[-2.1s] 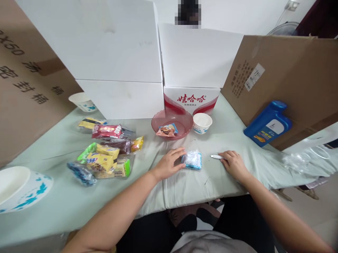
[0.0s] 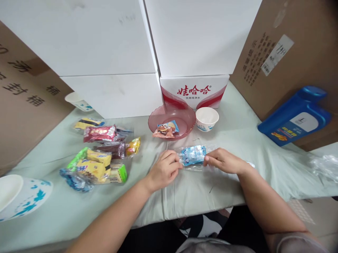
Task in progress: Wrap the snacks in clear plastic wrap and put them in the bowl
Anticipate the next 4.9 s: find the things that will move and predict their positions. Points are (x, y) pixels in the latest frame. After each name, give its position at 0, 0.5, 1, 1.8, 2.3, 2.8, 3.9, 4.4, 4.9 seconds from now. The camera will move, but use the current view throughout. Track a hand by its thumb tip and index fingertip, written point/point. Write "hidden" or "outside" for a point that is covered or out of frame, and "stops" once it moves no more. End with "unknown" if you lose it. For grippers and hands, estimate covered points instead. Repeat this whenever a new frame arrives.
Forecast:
blue snack packet: (193, 155) (194, 156) (195, 145) (184, 124) stops
clear plastic wrap sheet: (192, 158) (197, 166) (196, 169) (193, 164) (196, 173) (193, 177) (189, 170) (188, 168) (193, 163)
left hand: (176, 166)/(182, 170) (186, 184)/(185, 187) (188, 195)/(184, 197) (187, 183)/(185, 185) (180, 171)/(176, 175) (171, 186)/(173, 177) (161, 163)/(159, 164) (159, 154)/(157, 152) (184, 182)/(187, 157)
right hand: (204, 158)/(204, 167) (204, 151)/(198, 147) (201, 150)/(195, 144) (199, 183)/(194, 171) (217, 172)/(218, 175) (211, 174)/(215, 177) (214, 155)/(215, 152) (216, 154)/(214, 149) (223, 152)/(216, 147)

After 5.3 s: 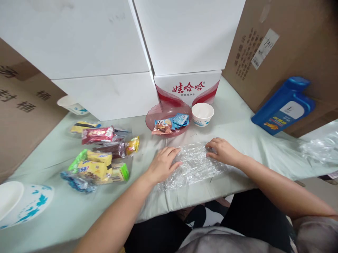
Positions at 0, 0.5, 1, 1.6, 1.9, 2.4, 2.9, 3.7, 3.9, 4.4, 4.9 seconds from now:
clear plastic wrap sheet: (190, 164) (191, 166) (188, 159) (195, 156) (189, 159) (188, 160) (191, 157) (185, 155) (184, 157) (198, 182) (197, 163)
left hand: (181, 162)/(183, 151) (174, 157)/(175, 159) (168, 152)/(169, 151) (189, 178)/(190, 154) (188, 179)/(189, 154) (178, 187)/(174, 180) (163, 160)/(162, 161) (174, 158)/(175, 150) (169, 156)/(168, 147) (189, 174)/(189, 172) (181, 176)/(194, 179)
right hand: (207, 154)/(206, 149) (211, 155)/(211, 156) (203, 143)/(203, 143) (216, 135)/(215, 135) (193, 172)/(189, 150) (220, 170)/(216, 168) (219, 152)/(216, 152) (202, 178)/(195, 153) (204, 188)/(198, 160) (222, 212)/(212, 213) (196, 149)/(195, 148)

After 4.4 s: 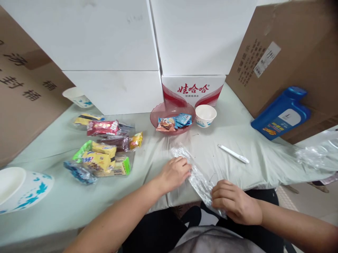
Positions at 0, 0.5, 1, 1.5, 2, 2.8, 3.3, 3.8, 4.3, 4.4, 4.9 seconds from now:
clear plastic wrap sheet: (198, 180) (198, 162) (198, 164) (195, 159) (195, 162) (194, 159) (196, 142) hidden hidden hidden hidden
yellow snack packet: (99, 156) (99, 156) (99, 156) (99, 156) (99, 156) (99, 156) (99, 156) (99, 156) (99, 156) (99, 156) (128, 146)
clear plastic wrap sheet: (98, 158) (98, 158) (98, 158) (98, 158) (98, 158) (98, 158) (98, 158) (98, 158) (98, 158) (98, 158) (127, 145)
left hand: (189, 171)/(190, 170) (182, 174)/(194, 177) (185, 166)/(196, 161) (191, 176)/(193, 176) (193, 176)/(195, 159) (186, 168)/(191, 162) (185, 162)/(189, 155) (186, 168)/(189, 161) (186, 168)/(187, 162) unknown
right hand: (221, 208)/(211, 209) (197, 149)/(196, 147) (191, 148)/(194, 147) (195, 164)/(193, 156) (199, 169)/(197, 171) (200, 147)/(200, 146) (204, 147)/(196, 147) unknown

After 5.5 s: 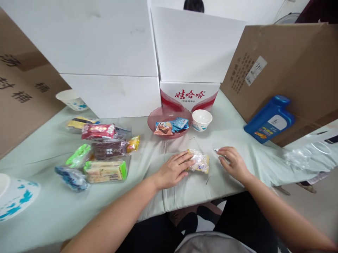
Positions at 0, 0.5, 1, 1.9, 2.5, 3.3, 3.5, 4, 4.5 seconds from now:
white utility knife: (225, 157) (208, 161) (233, 159) (241, 161) stops
yellow snack packet: (197, 162) (195, 162) (197, 163) (191, 172) (196, 165) (189, 161) (202, 145) (172, 120) (172, 120)
clear plastic wrap sheet: (197, 161) (195, 161) (198, 164) (188, 169) (196, 166) (189, 176) (190, 176) (194, 170) (185, 175)
left hand: (186, 172)/(196, 163) (184, 173)/(194, 163) (183, 166)/(185, 169) (168, 151)/(168, 151) (176, 158)/(180, 155) (181, 180)/(181, 172) (178, 186)/(183, 164) (178, 187)/(183, 160) (176, 159)/(177, 152)
right hand: (221, 158)/(215, 153) (208, 164)/(202, 159) (233, 158)/(231, 157) (214, 179)/(204, 180) (207, 162)/(206, 160) (191, 167)/(185, 155) (200, 150)/(196, 142) (181, 115)/(181, 109) (185, 177)/(183, 153)

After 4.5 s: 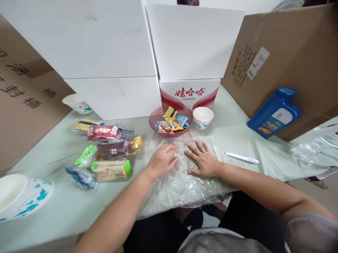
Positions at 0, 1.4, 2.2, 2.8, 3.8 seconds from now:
clear plastic wrap sheet: (187, 172) (195, 160) (196, 167) (196, 168) (199, 170)
left hand: (178, 157)/(179, 150) (170, 199)/(174, 190) (172, 162)/(167, 159) (168, 151)/(165, 150) (185, 201)/(184, 183)
right hand: (188, 174)/(185, 151) (232, 163)/(227, 168) (225, 160)/(224, 156) (226, 160)/(227, 153) (225, 187)/(221, 188)

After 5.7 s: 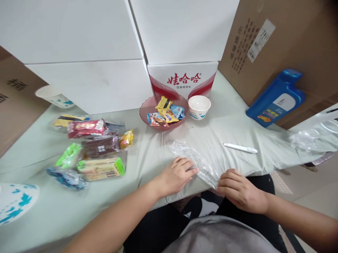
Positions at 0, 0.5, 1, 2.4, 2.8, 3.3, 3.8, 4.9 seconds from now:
clear plastic wrap sheet: (200, 164) (202, 157) (200, 157) (197, 169) (197, 171) (193, 160) (195, 157) hidden
left hand: (191, 177)/(199, 173) (184, 178)/(203, 178) (190, 173)/(198, 165) (187, 166)/(192, 164) (186, 167)/(191, 165) (184, 165)/(190, 164) (186, 168)/(190, 167) (185, 166)/(186, 164)
right hand: (225, 193)/(214, 192) (195, 145)/(194, 146) (189, 144)/(191, 143) (198, 186)/(196, 178) (202, 188)/(197, 189) (192, 151)/(192, 151) (199, 143)/(196, 142) unknown

